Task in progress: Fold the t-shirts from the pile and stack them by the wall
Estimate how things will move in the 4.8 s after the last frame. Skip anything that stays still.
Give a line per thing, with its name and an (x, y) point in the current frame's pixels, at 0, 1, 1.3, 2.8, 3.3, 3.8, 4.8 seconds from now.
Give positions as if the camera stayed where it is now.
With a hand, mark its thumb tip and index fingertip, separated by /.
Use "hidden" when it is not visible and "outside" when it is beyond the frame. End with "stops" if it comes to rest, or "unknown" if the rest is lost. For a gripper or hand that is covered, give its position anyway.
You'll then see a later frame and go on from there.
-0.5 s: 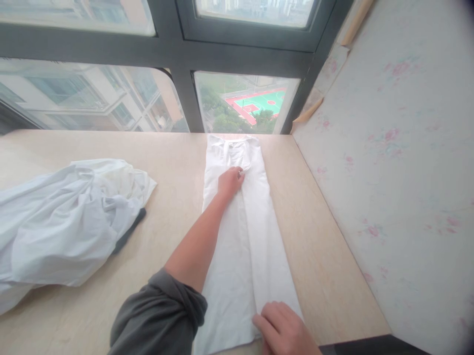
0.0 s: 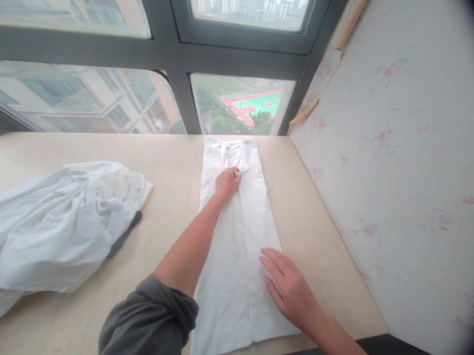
plain white t-shirt: (237, 242) (248, 213) (247, 210) hidden (246, 291) (236, 247) (233, 244)
left hand: (239, 176)/(239, 173) (266, 159)/(257, 150) (263, 153)/(257, 144) unknown
right hand: (270, 280)/(259, 262) (254, 281)/(256, 253) (255, 279)/(256, 255) unknown

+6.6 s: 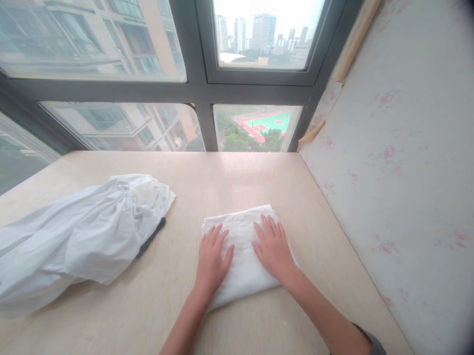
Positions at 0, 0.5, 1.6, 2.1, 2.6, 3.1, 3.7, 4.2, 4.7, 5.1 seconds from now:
plain white t-shirt: (243, 254) (262, 220) (293, 185) stops
white sleeveless shirt with black lettering: (78, 239) (78, 239) (66, 245) (64, 242) (193, 274) (193, 276) (189, 281) (218, 285) (213, 285) (213, 288)
left hand: (230, 246)/(228, 232) (210, 260)/(210, 248) (115, 232)/(91, 221) outside/(23, 202) (199, 202)/(199, 208) (187, 262)/(191, 248) (250, 290)/(252, 286) (240, 250)/(234, 237) (209, 246)/(215, 240) (208, 221)/(207, 217)
right hand: (253, 242)/(252, 225) (252, 237)/(254, 219) (256, 245)/(251, 231) (257, 244)/(251, 232) (261, 238)/(256, 229) (267, 252)/(261, 244) (262, 304)/(256, 283) (305, 269)/(301, 261) (310, 234)/(306, 229) (295, 244)/(289, 226)

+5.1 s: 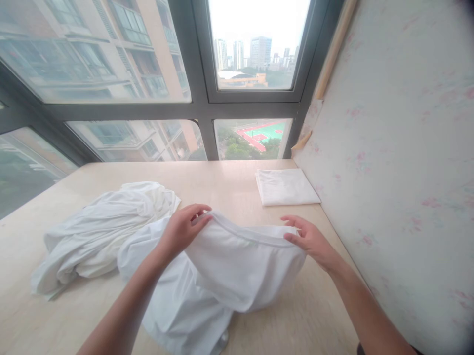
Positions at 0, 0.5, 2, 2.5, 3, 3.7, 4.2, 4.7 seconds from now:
white sleeveless shirt with black lettering: (215, 276) (204, 277) (211, 287) (235, 250) (234, 260) (234, 271) (239, 240) (237, 227)
left hand: (211, 217)/(210, 214) (234, 260)/(235, 264) (183, 235)/(180, 236) (130, 175)/(142, 168) unknown
right hand: (284, 235)/(281, 222) (272, 259)/(277, 265) (301, 242)/(279, 225) (316, 167)/(317, 170) unknown

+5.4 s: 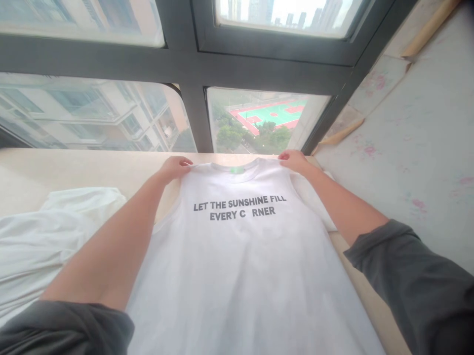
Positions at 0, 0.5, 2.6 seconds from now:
white sleeveless shirt with black lettering: (244, 258) (243, 285) (254, 321)
left hand: (191, 169)/(191, 165) (132, 261)/(138, 245) (148, 251)/(140, 238)
right hand: (280, 163)/(279, 159) (329, 236)/(323, 222) outside

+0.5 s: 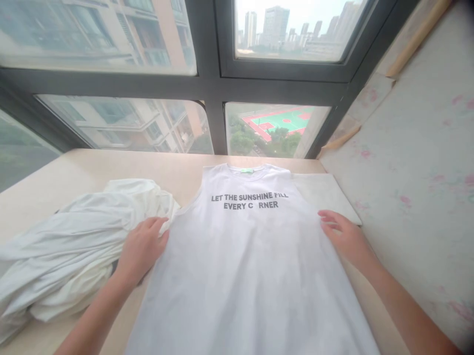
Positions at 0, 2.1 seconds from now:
white sleeveless shirt with black lettering: (248, 256) (255, 284)
left hand: (167, 230)/(170, 221) (179, 222)/(173, 214)
right hand: (323, 225)/(320, 214) (387, 354)/(379, 337)

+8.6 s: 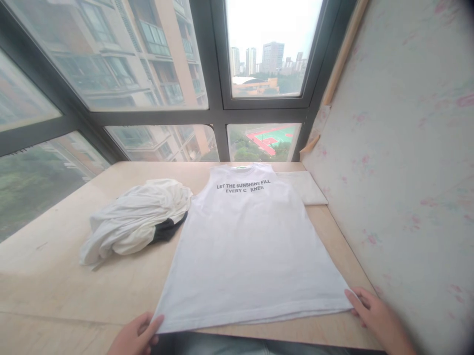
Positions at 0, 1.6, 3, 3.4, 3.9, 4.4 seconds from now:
left hand: (168, 315)/(158, 334) (180, 207)/(176, 200) (236, 310)/(246, 309) (232, 317)/(243, 315) (234, 319)/(244, 316) (286, 327)/(293, 316)
right hand: (346, 294)/(347, 302) (342, 282)/(342, 277) (305, 306)/(298, 304) (302, 306)/(293, 303) (306, 312)/(297, 310) (337, 275)/(337, 264)

